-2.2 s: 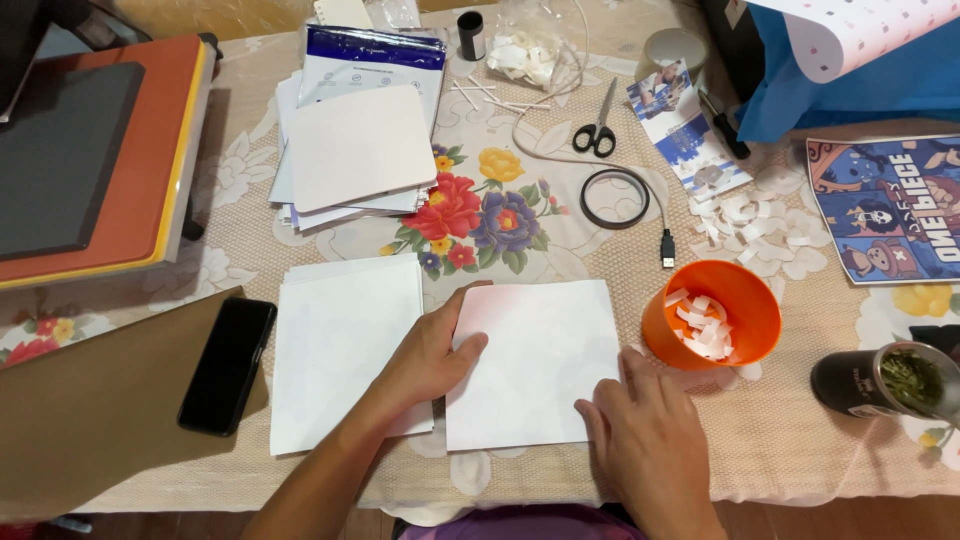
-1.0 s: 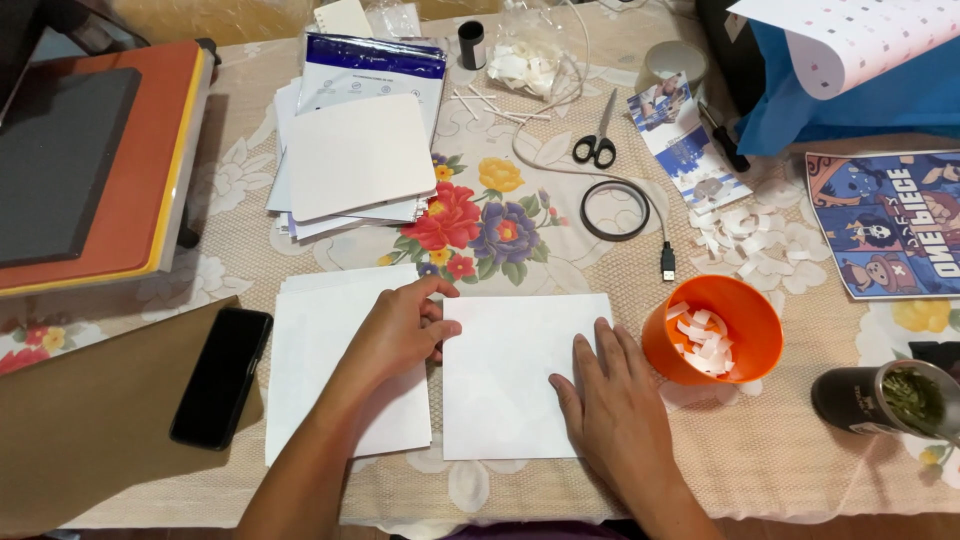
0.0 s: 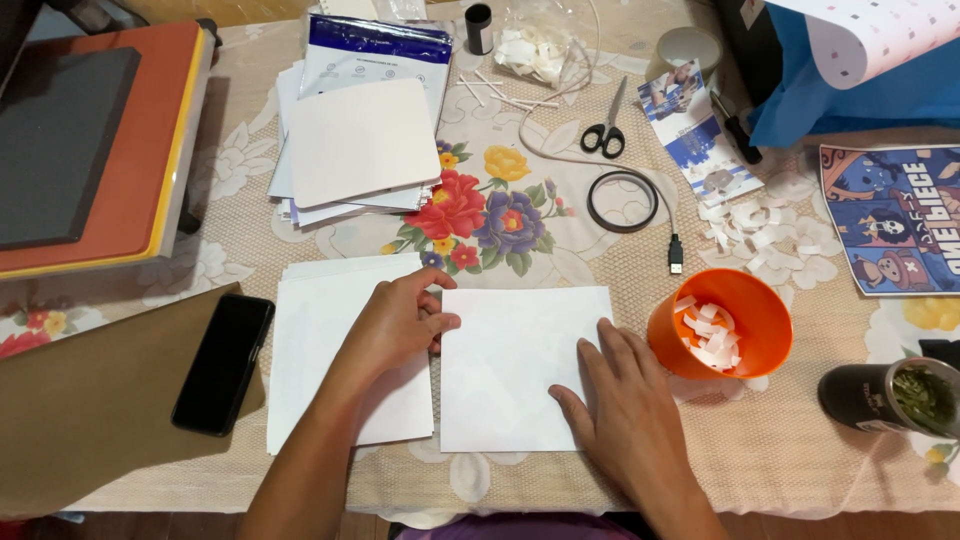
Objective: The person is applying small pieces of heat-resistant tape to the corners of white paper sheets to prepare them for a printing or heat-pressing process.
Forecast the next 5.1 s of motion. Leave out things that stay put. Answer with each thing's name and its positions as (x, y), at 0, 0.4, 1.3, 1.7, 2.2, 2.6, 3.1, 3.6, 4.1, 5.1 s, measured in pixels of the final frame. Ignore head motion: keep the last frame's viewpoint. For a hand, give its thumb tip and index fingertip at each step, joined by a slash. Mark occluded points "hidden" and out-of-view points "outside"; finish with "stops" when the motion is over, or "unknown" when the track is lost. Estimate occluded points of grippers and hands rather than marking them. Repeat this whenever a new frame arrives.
dark mate cup with metal straw: (894, 397) (894, 397) (894, 397) (894, 397) (894, 397) (894, 397) (907, 440) outside outside outside
left hand: (454, 321)/(455, 297) (460, 317)/(450, 296) (511, 338)/(507, 297) (533, 369)/(536, 331) (656, 385)/(633, 365) (595, 421)/(576, 427) (595, 453)/(578, 454) (595, 449)/(576, 452) (595, 446)/(577, 450) (582, 445)/(564, 447)
right hand: (554, 390)/(582, 345) (551, 390)/(563, 343) (696, 352)/(702, 345) (708, 345)/(705, 309) (746, 357)/(752, 335) (854, 437)/outside (823, 433)/(944, 414) (806, 526)/(764, 509) outside (879, 420)/outside

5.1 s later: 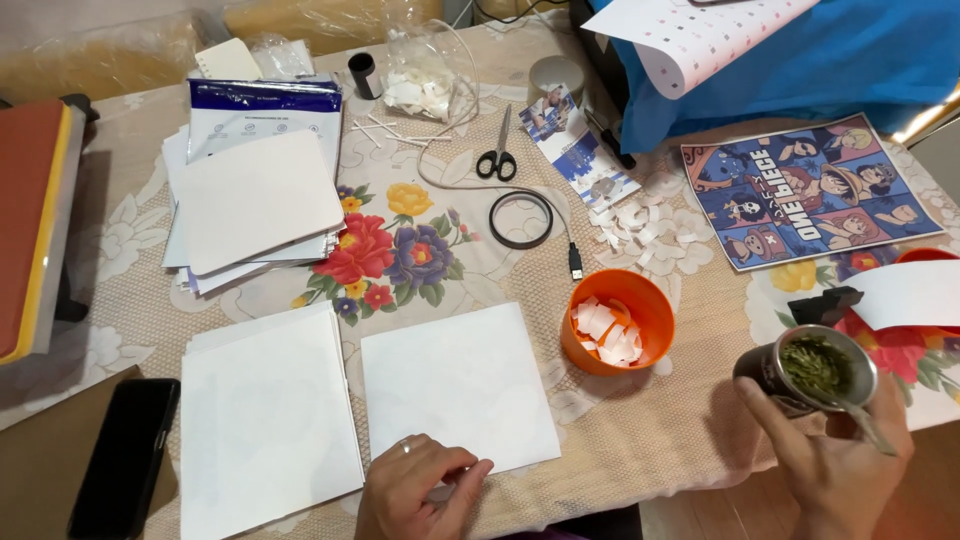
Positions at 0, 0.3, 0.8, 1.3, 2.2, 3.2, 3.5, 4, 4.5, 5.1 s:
dark mate cup with metal straw: (804, 372) (782, 368) stops
small strip of tape: hidden hidden hidden hidden (602, 311) (560, 406) (522, 457) (519, 467) (510, 435) (505, 459)
left hand: (490, 461)/(474, 468) (486, 461)/(470, 463) (479, 461)/(462, 468) (469, 486)/(451, 490) (496, 491)/(474, 492) (533, 478)/(520, 464) (516, 474)/(519, 470) (509, 476)/(513, 481) (493, 458)/(498, 461) (501, 461)/(502, 468)
right hand: (745, 380)/(826, 347) (738, 378)/(798, 348) (710, 426)/(729, 443) (631, 334)/(626, 341) (620, 305)/(635, 307) (564, 388)/(579, 384) (522, 433)/(531, 426) (532, 451)/(523, 433) (538, 475)/(534, 461) (514, 468)/(510, 454)

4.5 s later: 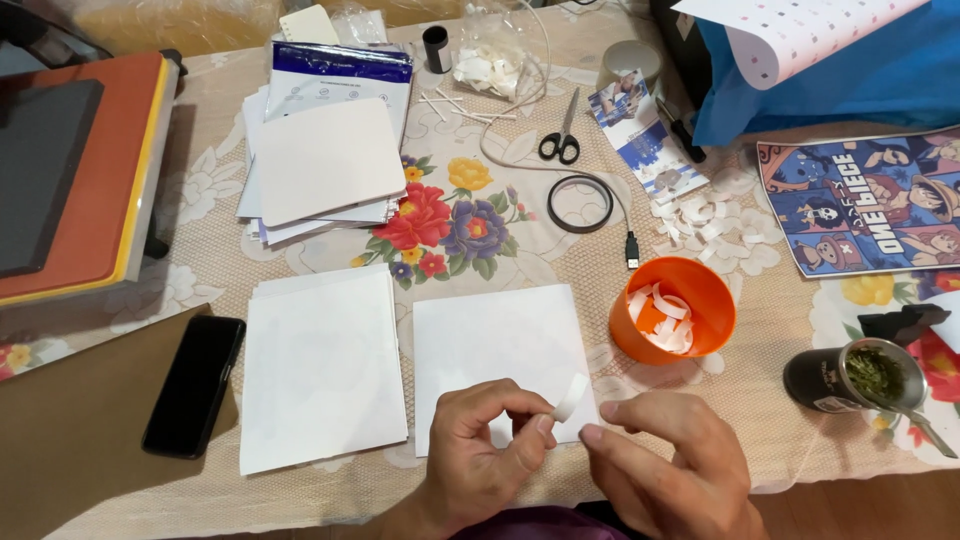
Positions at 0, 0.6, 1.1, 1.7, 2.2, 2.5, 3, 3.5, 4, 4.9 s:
small strip of tape: (570, 399) (564, 420) (573, 425) (612, 407) (601, 434) (569, 475) (548, 474) (546, 466) (539, 414) (526, 431)
left hand: (552, 418)/(556, 423) (561, 422)/(561, 428) (565, 415)/(566, 427) (555, 333)/(551, 343) (682, 173)/(648, 186) (523, 274)/(499, 271) (493, 325)/(474, 294) (488, 306)/(487, 291) (488, 304)/(491, 300) (444, 391)/(453, 353)
right hand: (594, 441)/(594, 425) (572, 431)/(570, 416) (580, 428)/(576, 415) (617, 411)/(620, 401) (604, 416)/(603, 404) (574, 454)/(564, 424) (549, 454)/(551, 431) (548, 453)/(550, 432) (540, 394)/(553, 370) (513, 420)/(528, 350)

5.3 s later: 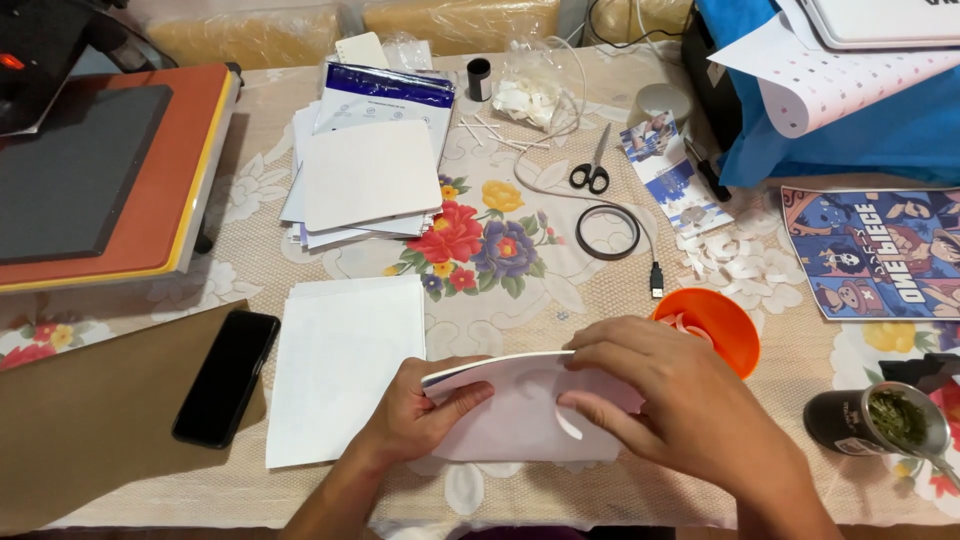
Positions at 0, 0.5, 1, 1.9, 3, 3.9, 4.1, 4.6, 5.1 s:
white paper sheet over a pad: (528, 408) (554, 437) (538, 415) (543, 426) (559, 448) (513, 419) (508, 408) (513, 398) (523, 403)
small strip of tape: (569, 424) (567, 325) (569, 350) (575, 368) hidden hidden hidden hidden hidden
left hand: (487, 390)/(499, 366) (500, 419)/(519, 388) (500, 399)/(513, 379) (506, 409)/(521, 386) (524, 430)/(541, 409) (464, 411)/(467, 411) (446, 397)/(453, 377) (453, 370)/(449, 344) (451, 375)/(442, 328)
right hand: (564, 401)/(570, 366) (576, 309)/(572, 303) (583, 357)/(570, 338) (591, 357)/(572, 353) (580, 400)/(567, 357) (596, 375)/(620, 274) (583, 395)/(613, 300) (570, 408)/(594, 357) (585, 408)/(611, 365)

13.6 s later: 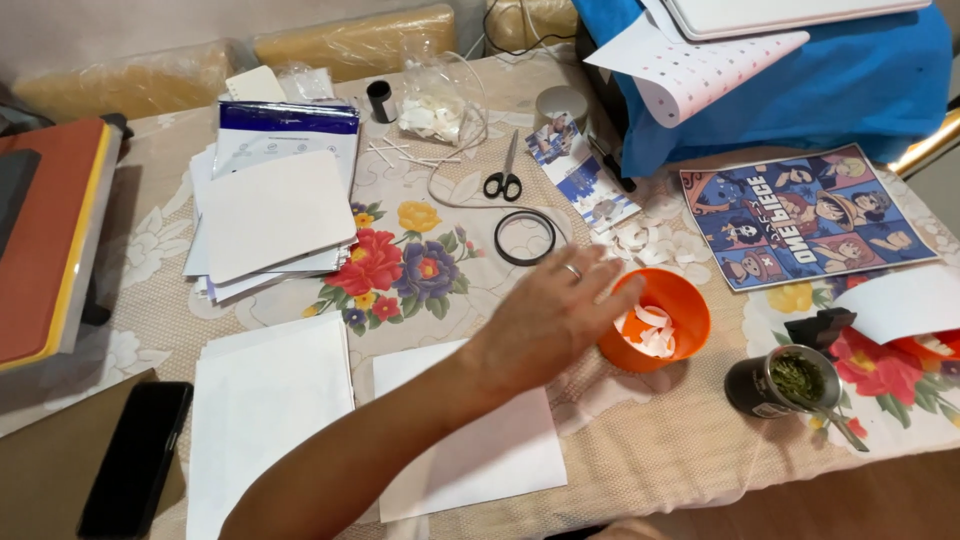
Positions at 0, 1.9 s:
left hand: (612, 305)/(632, 290) (615, 343)/(630, 324)

